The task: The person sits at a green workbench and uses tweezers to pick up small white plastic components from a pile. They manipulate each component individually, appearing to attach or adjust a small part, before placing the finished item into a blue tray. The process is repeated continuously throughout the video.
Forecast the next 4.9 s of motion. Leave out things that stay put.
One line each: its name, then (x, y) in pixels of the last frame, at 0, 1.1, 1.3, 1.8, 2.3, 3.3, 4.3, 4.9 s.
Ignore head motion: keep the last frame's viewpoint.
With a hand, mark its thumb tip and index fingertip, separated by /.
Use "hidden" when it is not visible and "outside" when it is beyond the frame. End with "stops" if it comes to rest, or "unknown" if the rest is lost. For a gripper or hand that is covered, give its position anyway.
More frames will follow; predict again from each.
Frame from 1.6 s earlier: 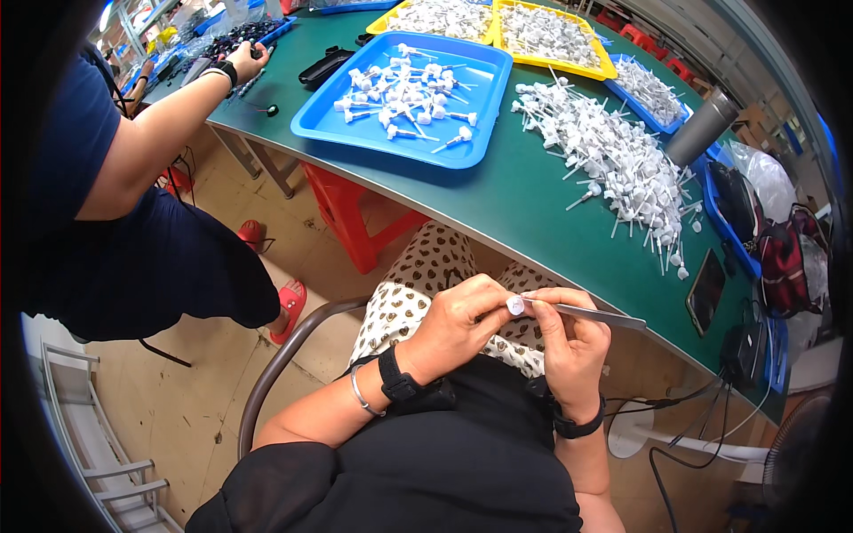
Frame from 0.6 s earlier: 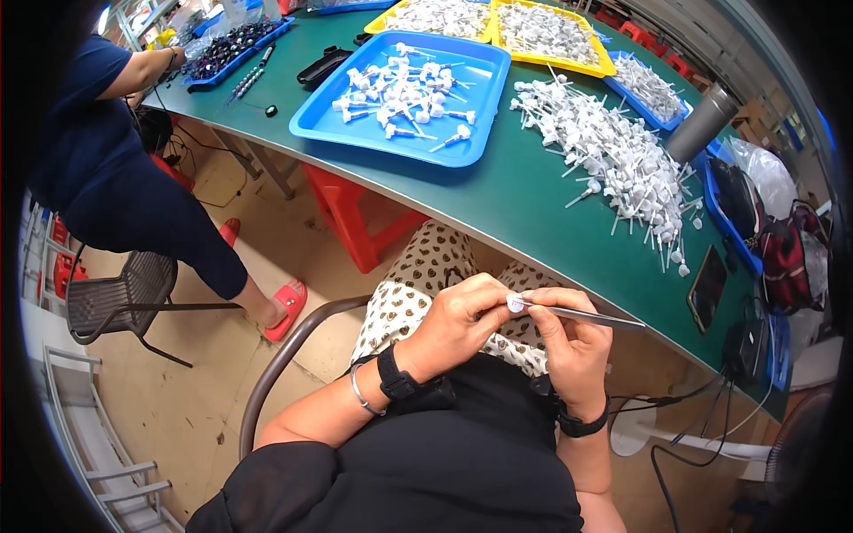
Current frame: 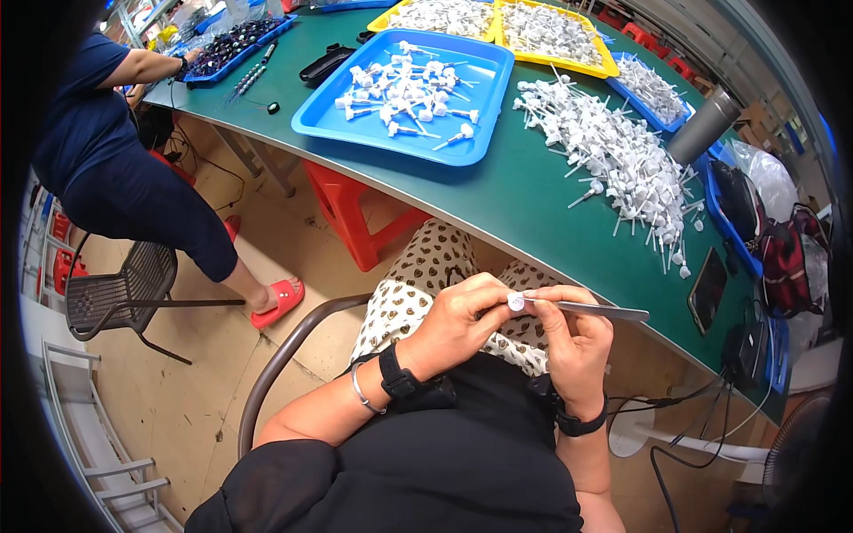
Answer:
metal tweezers: (586, 309) (585, 309) (582, 313) (579, 313) (566, 324) (582, 310) stops
right hand: (538, 302)/(536, 294) (536, 301)/(534, 295) (532, 304)/(530, 298) (529, 304)/(530, 298) (523, 312)/(526, 305) (532, 302)/(530, 295) (533, 309)/(534, 299) (534, 311)/(535, 304)

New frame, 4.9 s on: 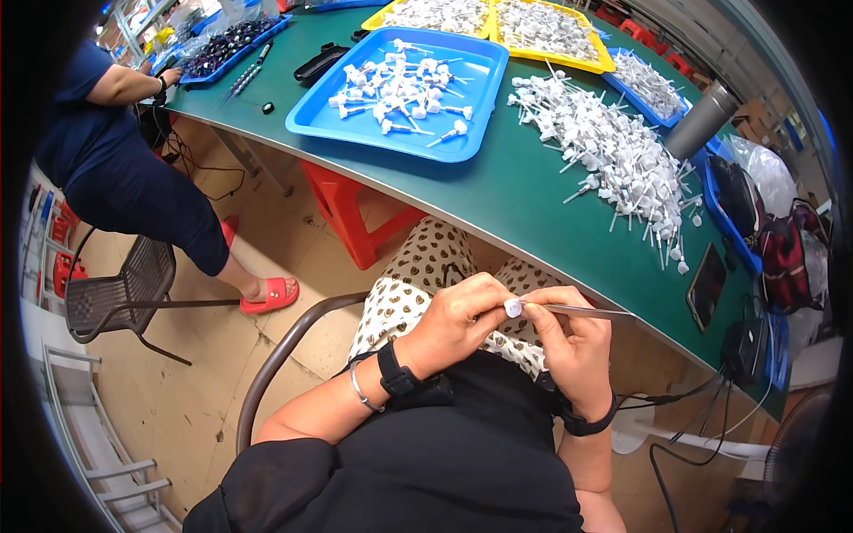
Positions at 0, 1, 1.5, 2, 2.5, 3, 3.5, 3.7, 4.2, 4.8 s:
metal tweezers: (578, 310) (590, 306) (603, 305) (651, 300) (672, 293) (633, 302) (588, 313) stops
white plastic component with stem: (513, 308) (503, 293) (508, 287) hidden hidden hidden hidden hidden hidden hidden
white plastic component with stem: hidden hidden hidden hidden hidden (532, 243) (512, 297) (513, 297) (512, 302) (513, 304)
left hand: (509, 312)/(516, 300) (507, 298)/(516, 287) (507, 297)/(517, 284) (453, 104)/(461, 73) (575, 189)/(575, 184) (533, 257)/(530, 258) (508, 303)/(515, 289) (507, 304)/(513, 291) stops
right hand: (529, 308)/(531, 301) (543, 302)/(548, 285) (558, 298)/(565, 283) (619, 285)/(622, 269) (649, 278)/(643, 264) (600, 288)/(603, 271) (542, 304)/(545, 290) (537, 303)/(539, 291) (536, 300)/(536, 292) (536, 301)/(533, 298)

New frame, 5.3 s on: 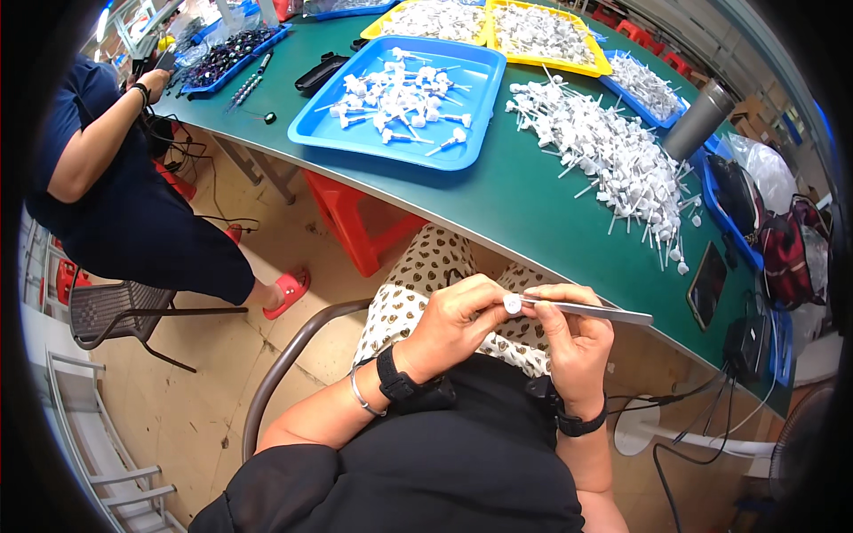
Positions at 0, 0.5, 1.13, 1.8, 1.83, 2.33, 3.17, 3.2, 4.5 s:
metal tweezers: (586, 310) (584, 309) (584, 307) (580, 310) (579, 310) (584, 313) (580, 312) (580, 312) (569, 320)

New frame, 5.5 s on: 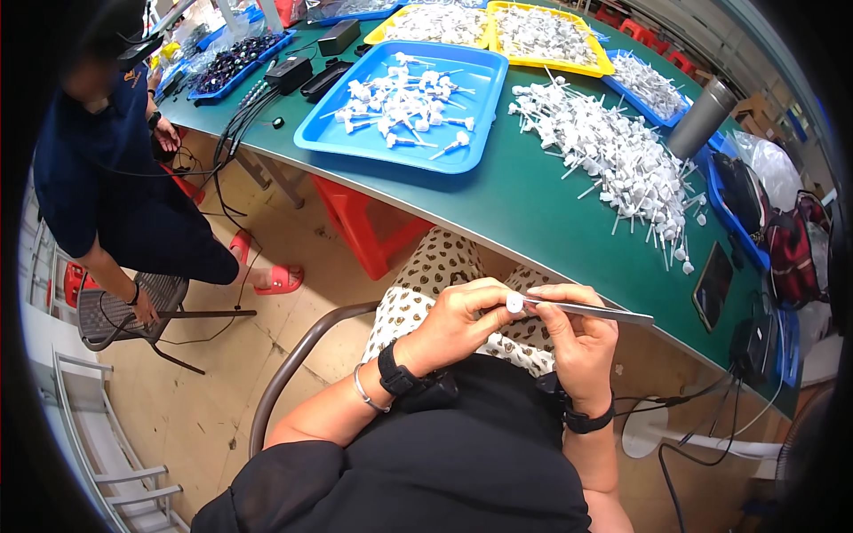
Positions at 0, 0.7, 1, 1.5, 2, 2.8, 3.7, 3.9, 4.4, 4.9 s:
metal tweezers: (588, 310) (587, 313) (592, 311) (644, 303) (669, 298) (667, 288) (608, 292) (600, 303) (596, 309) (595, 309)
white plastic component with stem: (514, 302) (512, 305) (510, 306) (450, 160) hidden hidden hidden hidden hidden hidden
white plastic component with stem: hidden hidden hidden hidden hidden hidden (525, 286) (523, 294) (525, 299) (524, 304)
left hand: (515, 310)/(522, 301) (508, 304)/(516, 291) (506, 302)/(515, 290) (450, 161)/(454, 154) (574, 164)/(578, 156) (581, 125)/(580, 124) (518, 301)/(524, 287) (519, 305)/(525, 292) (521, 312)/(524, 302) (521, 314)/(529, 299)
right hand: (540, 304)/(542, 293) (538, 308)/(543, 297) (544, 305)/(549, 294) (602, 291)/(607, 277) (637, 284)/(638, 270) (647, 277)/(637, 264) (584, 288)/(577, 274) (559, 298)/(561, 281) (544, 301)/(548, 291) (545, 301)/(545, 293)

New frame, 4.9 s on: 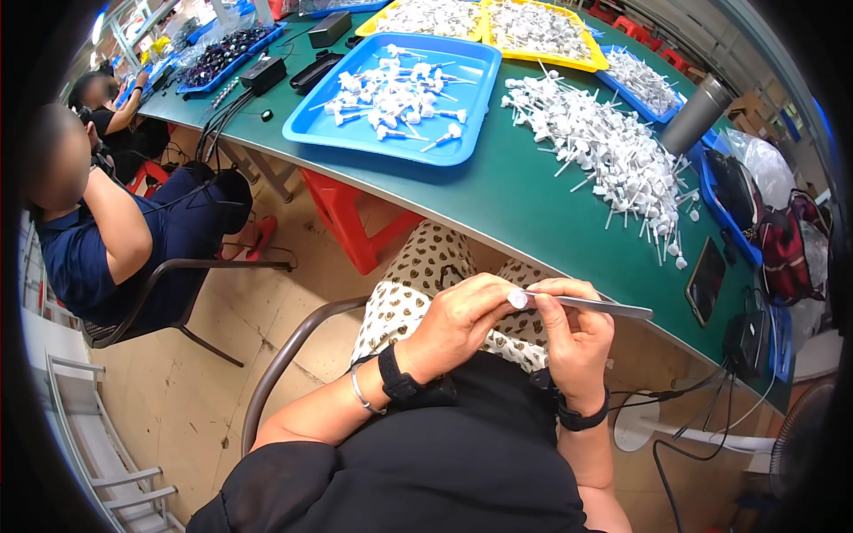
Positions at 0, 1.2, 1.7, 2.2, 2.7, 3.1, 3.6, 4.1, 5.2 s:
metal tweezers: (589, 304) (577, 309) (585, 305) (583, 307) (577, 314) (580, 313) (566, 325) (581, 309) (579, 306)
right hand: (538, 296)/(538, 288) (529, 304)/(529, 299) (533, 299)/(532, 291) (529, 302)/(530, 293) (527, 304)/(527, 299) (524, 306)/(529, 298) (524, 311)/(527, 304) (526, 305)/(530, 292) (529, 299)/(529, 293)

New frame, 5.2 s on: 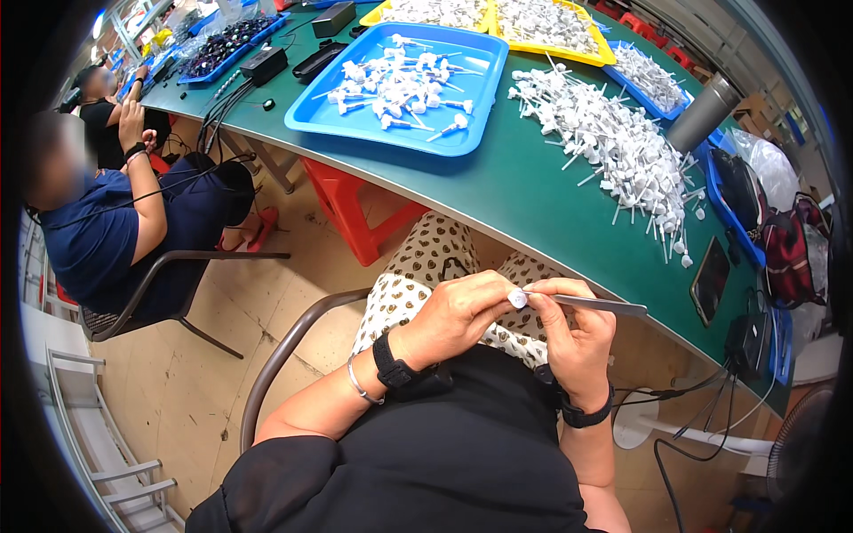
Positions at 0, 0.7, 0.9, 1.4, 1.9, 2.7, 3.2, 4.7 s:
metal tweezers: (585, 302) (590, 299) (614, 296) (613, 292) (615, 291) (580, 302) (670, 284) (596, 305)
white plastic component with stem: (517, 298) (519, 307) (515, 298) (504, 280) (504, 267) (515, 285) hidden hidden
left hand: (511, 307)/(521, 293) (510, 314)/(525, 302) (510, 308)/(524, 298) (505, 296)/(520, 290) (497, 281)/(512, 282) (512, 295)/(520, 294) (438, 96)/(430, 85) (518, 299)/(526, 286)
right hand: (534, 294)/(534, 288) (542, 304)/(541, 297) (566, 292)/(567, 281) (569, 287)/(571, 275) (571, 287)/(573, 273) (538, 294)/(533, 279) (658, 270)/(648, 249) (549, 297)/(550, 282)

